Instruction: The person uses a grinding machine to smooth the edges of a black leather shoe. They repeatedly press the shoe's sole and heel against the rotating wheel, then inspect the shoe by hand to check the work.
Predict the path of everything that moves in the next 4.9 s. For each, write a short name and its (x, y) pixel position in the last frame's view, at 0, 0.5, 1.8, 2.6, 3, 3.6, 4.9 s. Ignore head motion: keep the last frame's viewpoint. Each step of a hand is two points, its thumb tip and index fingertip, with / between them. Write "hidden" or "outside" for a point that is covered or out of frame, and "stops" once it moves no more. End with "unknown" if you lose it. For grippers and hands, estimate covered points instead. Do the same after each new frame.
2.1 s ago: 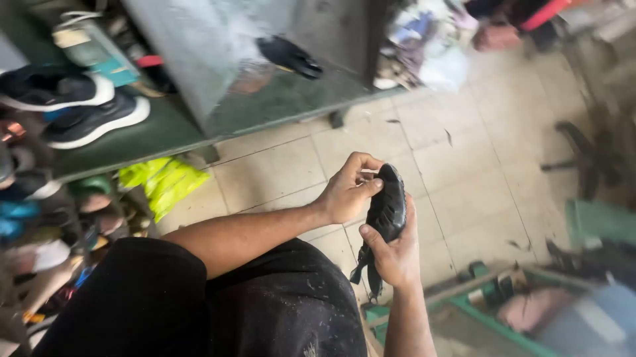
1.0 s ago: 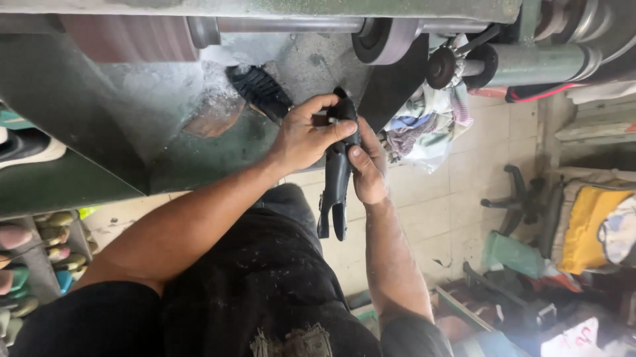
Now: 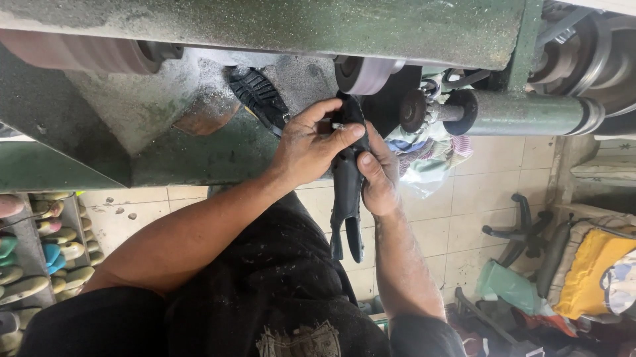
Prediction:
black leather strappy sandal: (347, 177) (344, 174) (344, 169) (357, 171) (329, 157) (328, 147) (316, 157)
small clear marking pen: (336, 126) (335, 120) (330, 119) (338, 137) (306, 134) (308, 142) (312, 105)
left hand: (358, 130)/(343, 106) (356, 124)/(343, 101) (353, 122)/(347, 99) (363, 138)/(347, 110) (322, 132)/(307, 116) (328, 148)/(320, 117) (335, 107)/(324, 88)
right hand: (356, 152)/(354, 115) (355, 147)/(353, 113) (346, 147)/(351, 107) (374, 163)/(361, 126) (323, 160)/(354, 119) (301, 170)/(346, 108) (329, 121)/(322, 109)

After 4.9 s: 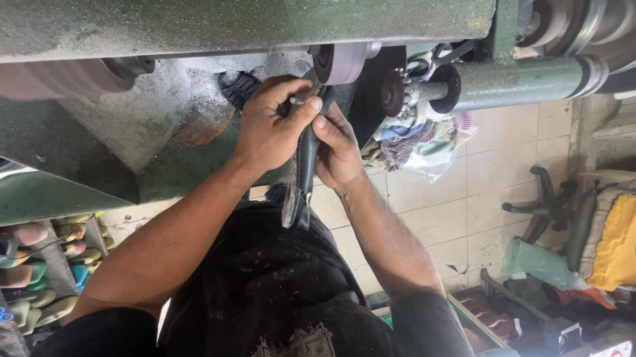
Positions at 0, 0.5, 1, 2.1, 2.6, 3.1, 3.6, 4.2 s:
black leather strappy sandal: (306, 154) (317, 169) (336, 164) (363, 154) (359, 160) (363, 154) (356, 163) (362, 155)
small clear marking pen: (296, 101) (289, 123) (307, 126) (330, 109) (327, 123) (333, 113) (325, 126) (331, 112)
left hand: (319, 101)/(308, 82) (310, 122)/(307, 107) (324, 123)/(318, 106) (350, 106)/(339, 97) (344, 119)/(334, 106) (350, 110)/(340, 98) (343, 122)/(331, 107) (349, 109)/(337, 96)
right hand: (314, 115)/(306, 105) (343, 126)/(354, 106) (341, 88)/(342, 79) (357, 70)/(352, 60) (350, 79)/(344, 69) (356, 72)/(348, 61) (348, 82)/(341, 70) (352, 73)/(344, 62)

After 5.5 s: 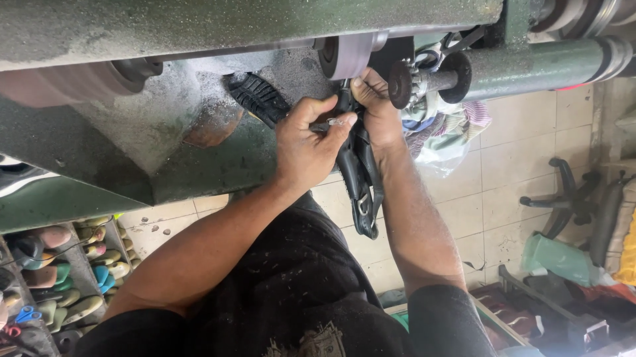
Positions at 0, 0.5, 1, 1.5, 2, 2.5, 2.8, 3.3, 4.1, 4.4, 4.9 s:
black leather strappy sandal: (357, 159) (349, 158) (347, 158) (314, 168) (319, 160) (322, 159) (332, 157) (340, 157) (315, 185) (328, 212) (323, 340)
small clear marking pen: (331, 122) (320, 148) (326, 111) (295, 141) (309, 122) hidden hidden hidden (299, 151) (298, 183) (327, 294)
left hand: (351, 117)/(338, 103) (338, 145)/(323, 130) (342, 107)/(329, 95) (314, 133)/(310, 109) (333, 123)/(330, 94) (327, 97)/(332, 85) (326, 84)/(334, 80) (331, 97)/(338, 85) (319, 153)/(301, 133) (316, 182)/(305, 145) (339, 306)/(357, 294)
right hand: (352, 79)/(343, 74) (343, 90)/(344, 86) (347, 75)/(344, 81) (323, 139)/(331, 116) (318, 154)/(332, 98) (327, 133)/(336, 87) (359, 109)/(345, 82) (360, 87)/(345, 68) (341, 165)/(329, 151) (342, 214)/(338, 181) (372, 326)/(424, 322)

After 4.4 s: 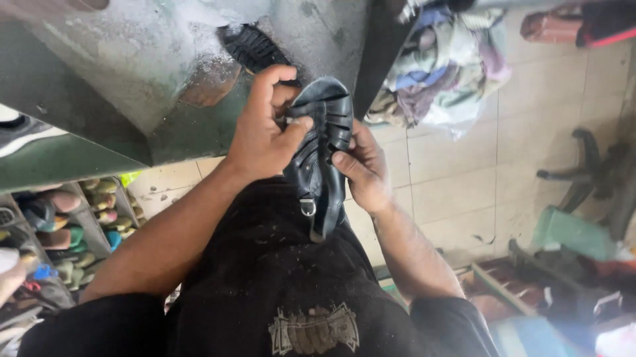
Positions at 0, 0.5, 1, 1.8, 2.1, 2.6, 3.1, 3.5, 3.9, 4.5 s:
black leather strappy sandal: (320, 154) (313, 286) (347, 356) outside outside outside outside outside outside outside
small clear marking pen: (287, 120) (318, 240) (363, 316) outside outside outside outside outside outside outside
left hand: (306, 119)/(294, 75) (331, 254)/(350, 241) (367, 327)/(379, 317) outside outside outside outside outside outside outside
right hand: (336, 156)/(333, 122) (364, 272)/(420, 267) outside outside outside outside outside outside outside outside

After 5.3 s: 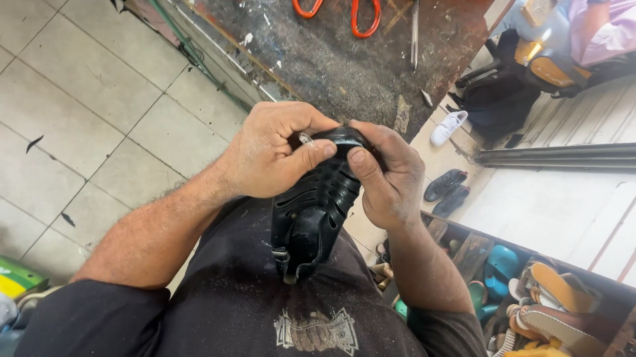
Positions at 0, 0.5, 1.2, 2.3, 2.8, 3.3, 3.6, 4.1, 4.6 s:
black leather strappy sandal: (313, 203) (297, 247) (236, 297) (256, 302) (265, 308) (260, 352) (264, 350) (257, 328) (265, 298)
black rubber heeled sole: (340, 136) (326, 169) (290, 221) (303, 216) (308, 233) (316, 282) (316, 287) (318, 262) (309, 220)
small clear marking pen: (305, 140) (287, 201) (230, 252) (262, 245) (265, 272) (261, 316) (268, 314) (280, 293) (266, 246)
left hand: (338, 136)/(342, 124) (314, 195)/(323, 162) (254, 244)/(272, 221) (286, 245)/(289, 214) (277, 265)/(280, 249) (269, 332)/(266, 305) (282, 315)/(271, 295) (289, 278)/(267, 275) (278, 243)/(288, 238)
right hand: (358, 149)/(355, 125) (333, 185)/(334, 168) (279, 261)/(286, 228) (298, 240)/(297, 231) (308, 257)/(314, 235) (300, 317)/(315, 278) (289, 326)/(307, 285) (297, 287)/(306, 262) (292, 240)/(300, 226)

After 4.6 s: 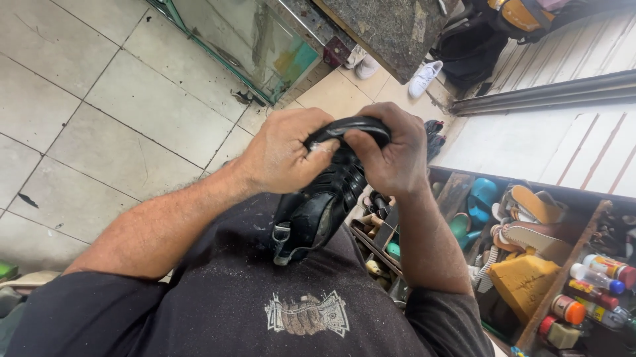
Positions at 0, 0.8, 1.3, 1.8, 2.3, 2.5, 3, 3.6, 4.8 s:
black leather strappy sandal: (322, 195) (307, 180) (330, 194) (335, 221) (340, 204) (341, 207) (335, 207) (339, 164) (210, 201)
black rubber heeled sole: (348, 126) (356, 112) (360, 127) (370, 164) (358, 164) (355, 158) (364, 147) (330, 119) (364, 45)
small clear marking pen: (316, 147) (271, 135) (315, 162) (345, 200) (340, 189) (335, 187) (339, 167) (316, 140) hidden
left hand: (329, 141)/(338, 137) (298, 122)/(310, 124) (339, 148)/(340, 134) (361, 179)/(347, 162) (357, 190)/(342, 168) (347, 181)/(337, 165) (353, 165)/(336, 160) (345, 153)/(349, 101) (163, 193)/(154, 153)
right hand: (350, 130)/(354, 118) (343, 153)/(350, 117) (354, 148)/(368, 111) (377, 175)/(387, 148) (383, 171)/(388, 142) (377, 166)/(384, 137) (367, 160)/(384, 134) (375, 117)/(405, 80) (171, 166)/(137, 127)

